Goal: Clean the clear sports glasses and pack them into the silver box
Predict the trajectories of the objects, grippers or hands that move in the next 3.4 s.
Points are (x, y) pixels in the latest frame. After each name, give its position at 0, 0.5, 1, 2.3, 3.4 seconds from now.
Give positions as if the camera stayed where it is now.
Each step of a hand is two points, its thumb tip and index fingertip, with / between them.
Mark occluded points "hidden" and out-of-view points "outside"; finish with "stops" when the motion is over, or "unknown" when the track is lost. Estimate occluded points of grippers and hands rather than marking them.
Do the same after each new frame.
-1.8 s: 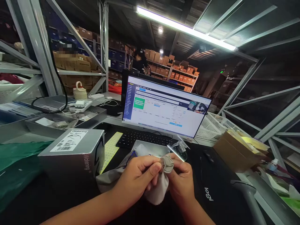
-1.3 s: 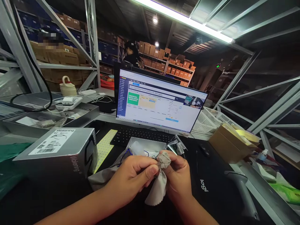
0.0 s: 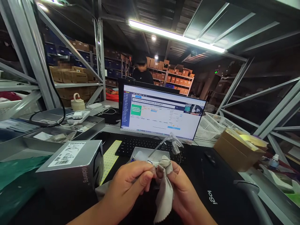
clear sports glasses: (168, 151) (173, 157) (167, 160) (172, 171) (170, 170)
gray microfiber cloth: (164, 189) (168, 194) (167, 207) (189, 175) (190, 182)
left hand: (153, 170)/(153, 185) (158, 176)/(156, 193) (153, 173)/(151, 192) (156, 177)/(151, 195) (158, 175)/(153, 192)
right hand: (168, 172)/(162, 167) (168, 174)/(162, 176) (167, 202)/(157, 206) (195, 173)/(189, 176) (180, 172)/(176, 161)

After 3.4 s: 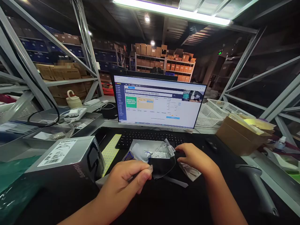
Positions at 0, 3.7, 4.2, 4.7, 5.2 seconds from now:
clear sports glasses: (163, 162) (226, 173) (235, 189) (237, 194) (238, 194)
small spray bottle: (280, 144) outside outside (238, 223) (240, 213)
left hand: (149, 169)/(145, 186) (220, 188)/(218, 202) (225, 205)/(221, 217) (226, 208)/(220, 219) (228, 208)/(220, 219)
right hand: (179, 161)/(174, 151) outside outside/(224, 195) outside/(224, 199) outside/(231, 196)

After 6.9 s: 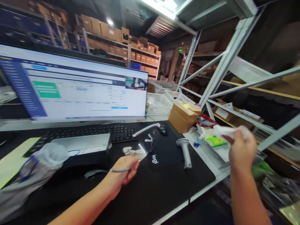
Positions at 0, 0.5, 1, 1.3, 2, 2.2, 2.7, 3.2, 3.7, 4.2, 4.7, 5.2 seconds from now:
clear sports glasses: (148, 141) (152, 144) (169, 166) (166, 163) (164, 161) (164, 160) (144, 141) (146, 143) (155, 149) (155, 151) (154, 147) (150, 145)
white tissue: hidden (157, 167) (141, 166) (138, 164) (133, 161) (133, 160) (143, 160) (157, 152) (145, 156) (133, 162) (140, 151) (142, 151)
left hand: (141, 156)/(135, 169) (141, 166)/(138, 182) (148, 180)/(140, 197) (146, 179)/(138, 196) (143, 174)/(133, 191) (141, 171)/(131, 189) (127, 156)/(120, 174) (129, 160)/(120, 179) (136, 166)/(124, 181) (134, 170)/(125, 182) (134, 167)/(124, 180) (131, 163)/(120, 178)

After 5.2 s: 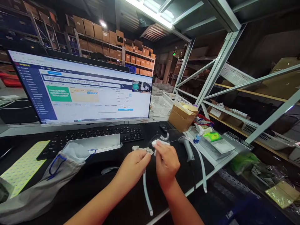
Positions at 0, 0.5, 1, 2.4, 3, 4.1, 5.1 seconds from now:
clear sports glasses: (165, 139) (163, 137) (164, 138) (148, 175) (163, 141) (165, 142) (167, 143)
white tissue: (159, 143) (156, 144) (170, 144) (164, 197) (163, 165) (174, 158) (177, 154)
left hand: (152, 154)/(143, 166) (152, 153)/(143, 165) (147, 149)/(140, 163) (142, 154)/(143, 151) (154, 168)/(159, 150) (149, 162)/(160, 158) (157, 160)/(164, 157)
right hand: (159, 151)/(153, 147) (158, 151)/(151, 147) (170, 150)/(165, 148) (164, 201)/(166, 196) (161, 162)/(169, 164) (178, 147)/(184, 155) (182, 145)/(185, 154)

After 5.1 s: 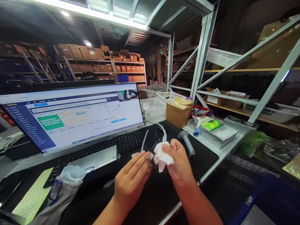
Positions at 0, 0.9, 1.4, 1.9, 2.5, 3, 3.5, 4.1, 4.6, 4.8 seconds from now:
clear sports glasses: (155, 145) (131, 140) (85, 155) (82, 152) (96, 151) (105, 152) (103, 153) (104, 154) (96, 155) (94, 153)
white tissue: (162, 156) (142, 148) (147, 141) (128, 124) (106, 145) (122, 134) (112, 141) (113, 139) (108, 146) (128, 131)
left hand: (148, 165)/(152, 161) (121, 160)/(127, 154) (73, 157)/(80, 147) (70, 155)/(82, 149) (79, 158)/(100, 152) (94, 152)/(110, 151) (90, 152)/(107, 150) (91, 151)/(108, 149) (85, 151)/(101, 150) (90, 154)/(98, 150)
right hand: (163, 146)/(174, 153) (141, 138)/(154, 139) (147, 132)/(161, 130) (135, 114)/(144, 123) (104, 140)/(124, 141) (120, 128)/(136, 133) (111, 133)/(131, 137) (112, 132)/(132, 135) (103, 140)/(123, 141) (128, 126)/(142, 127)

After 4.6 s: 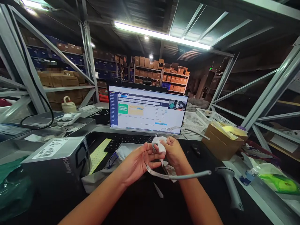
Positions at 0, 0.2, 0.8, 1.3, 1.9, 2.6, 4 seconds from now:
clear sports glasses: (155, 150) (155, 148) (157, 140) (155, 140) (163, 149) (158, 140) (159, 165)
white tissue: (160, 146) (176, 139) (162, 155) (152, 158) (172, 154) (161, 152) (174, 167)
left hand: (150, 143)/(158, 148) (153, 148)/(156, 146) (154, 160)/(155, 148) (147, 155)/(153, 148) (152, 163)/(161, 156) (153, 167)/(153, 144) (149, 155)/(152, 152)
right hand: (160, 140)/(171, 146) (179, 135)/(189, 141) (165, 148)/(181, 158) (152, 154)/(163, 165) (167, 147)/(183, 151) (156, 150)/(169, 156) (171, 161)/(182, 157)

